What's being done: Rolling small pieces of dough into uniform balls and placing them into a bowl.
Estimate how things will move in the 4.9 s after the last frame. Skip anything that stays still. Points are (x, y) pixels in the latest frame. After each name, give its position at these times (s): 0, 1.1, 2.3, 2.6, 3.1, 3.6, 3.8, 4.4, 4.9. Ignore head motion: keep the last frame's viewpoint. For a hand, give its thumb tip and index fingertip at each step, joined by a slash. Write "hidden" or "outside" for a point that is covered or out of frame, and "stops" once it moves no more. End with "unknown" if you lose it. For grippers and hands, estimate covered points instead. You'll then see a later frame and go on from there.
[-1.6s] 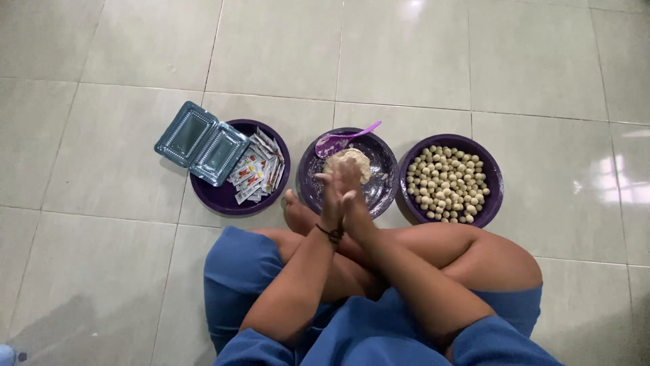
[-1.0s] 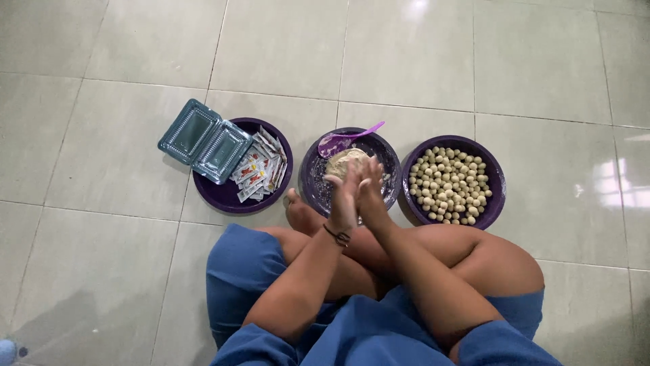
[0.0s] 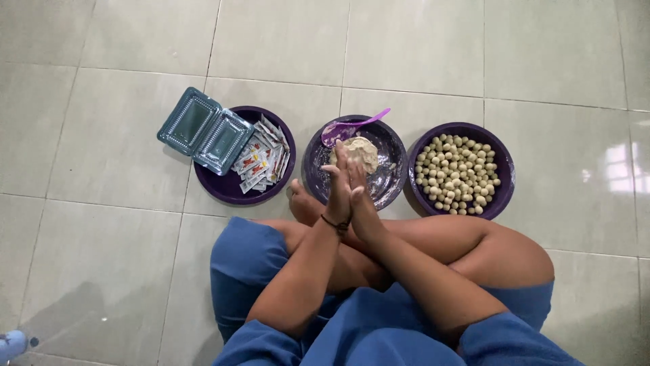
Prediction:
left hand: (357, 177)/(342, 147) (333, 164)/(358, 141) (325, 171)/(350, 140) (329, 172)/(351, 141) (333, 173)/(353, 141) (335, 178)/(354, 146) (330, 167)/(333, 139) (356, 183)/(370, 149) (371, 176)/(344, 147)
right hand: (361, 184)/(361, 161) (363, 166)/(361, 139) (370, 168)/(365, 142) (369, 178)/(360, 144) (375, 166)/(369, 137) (381, 161)/(376, 144) (380, 162)/(359, 153) (371, 168)/(354, 162) (386, 160)/(376, 145)

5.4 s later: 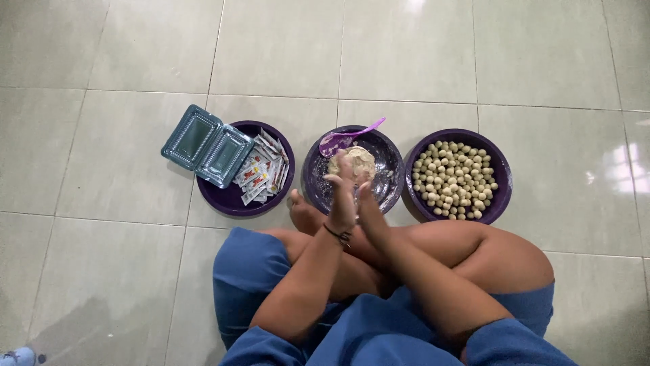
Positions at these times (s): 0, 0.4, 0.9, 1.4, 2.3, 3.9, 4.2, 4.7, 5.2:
left hand: (349, 180)/(333, 151) (338, 181)/(334, 152) (324, 177)/(335, 149) (344, 180)/(353, 153) (354, 166)/(370, 143) (356, 174)/(371, 151) (323, 179)/(342, 152) (331, 185)/(352, 156) (340, 182)/(357, 153)
right hand: (368, 172)/(361, 163) (365, 168)/(355, 164) (363, 174)/(355, 166) (361, 177)/(356, 162) (367, 181)/(368, 160) (366, 171)/(358, 154) (374, 176)/(363, 155) (384, 170)/(373, 145) (377, 177)/(371, 154)

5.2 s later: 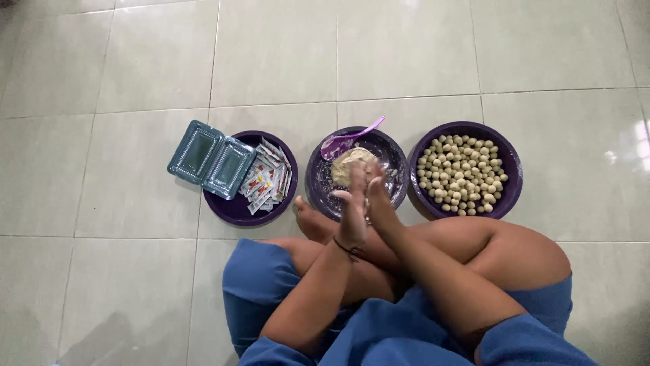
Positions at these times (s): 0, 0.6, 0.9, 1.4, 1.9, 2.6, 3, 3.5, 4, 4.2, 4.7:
small dough ball: (367, 203) (365, 199) (364, 196) (363, 193) (355, 197) (359, 184) (363, 186) (366, 187) (409, 156) (438, 163) hidden
left hand: (339, 189)/(355, 157) (356, 206)/(339, 161) (336, 171)/(372, 156) (306, 178)/(358, 160) (294, 174)/(346, 150) (348, 181)/(367, 177) (357, 185)/(365, 180) (360, 184)/(369, 188) (343, 172)/(351, 171) (343, 174)/(349, 172) (336, 176)/(333, 170)
right hand: (377, 180)/(371, 156) (358, 205)/(348, 174) (385, 177)/(371, 149) (374, 172)/(373, 160) (352, 204)/(353, 185) (359, 189)/(361, 175) (360, 190)/(367, 182) (363, 192)/(366, 183) (400, 159)/(403, 148) (439, 151)/(440, 152) (412, 154)/(414, 151)

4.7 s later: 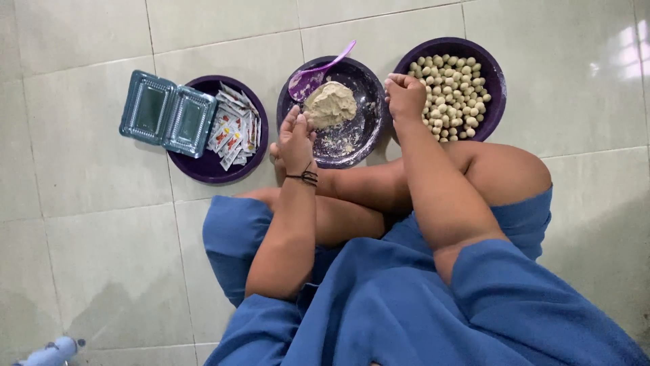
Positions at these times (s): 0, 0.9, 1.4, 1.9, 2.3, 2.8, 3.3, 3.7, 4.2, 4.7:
small piece of dough: hidden hidden hidden hidden hidden (341, 103) (329, 120) (328, 111) stops
left hand: (303, 115)/(299, 109) (335, 124)/(331, 108) (337, 130)/(331, 112) (338, 130)/(332, 112) (337, 129)/(333, 115) (338, 105)/(331, 100) (324, 123)/(334, 125) (317, 110)/(328, 115) (326, 109)/(336, 98) (317, 107)/(332, 108)
right hand: (385, 81)/(387, 77) (343, 105)/(343, 102) (346, 107)/(348, 104) (350, 103)/(348, 99) (351, 107)/(348, 100) (347, 99)/(346, 88) (337, 124)/(336, 113) (338, 116)/(336, 101) (329, 120)/(328, 96) (329, 119)/(329, 105)

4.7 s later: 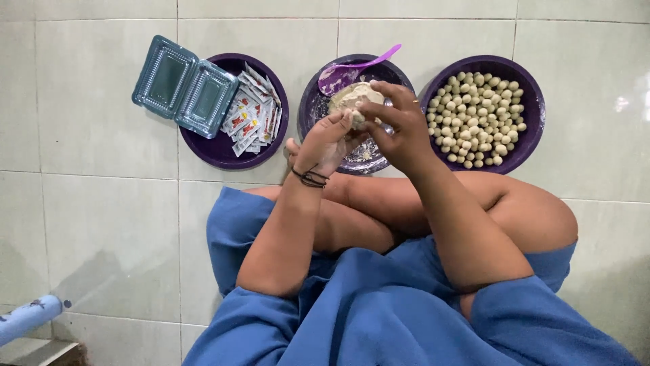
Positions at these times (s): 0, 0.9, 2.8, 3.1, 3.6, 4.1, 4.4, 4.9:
left hand: (348, 110)/(363, 113) (350, 109)/(362, 106) (347, 133)/(353, 80) (299, 114)/(342, 71) (337, 123)/(364, 72) (338, 128)/(356, 96) (341, 141)/(354, 91) (345, 115)/(368, 72)
right hand: (359, 125)/(362, 110) (355, 121)/(358, 105) (364, 138)/(358, 76) (344, 150)/(346, 91) (386, 112)/(386, 68) (374, 125)/(380, 69) (369, 134)/(364, 78) (364, 134)/(360, 94)

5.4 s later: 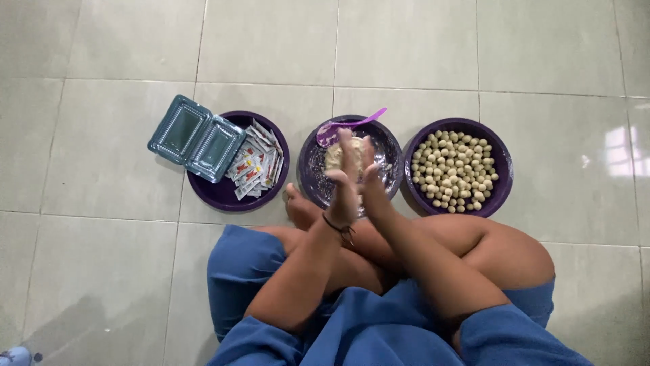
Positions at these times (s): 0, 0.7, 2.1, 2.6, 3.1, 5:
left hand: (345, 177)/(345, 131) (321, 172)/(326, 132) (330, 182)/(327, 131) (324, 179)/(346, 131) (323, 177)/(328, 130) (337, 177)/(353, 132)
right hand: (377, 173)/(365, 145) (393, 153)/(378, 123) (357, 180)/(347, 149) (358, 170)/(355, 137) (346, 194)/(351, 184) (376, 159)/(369, 132)

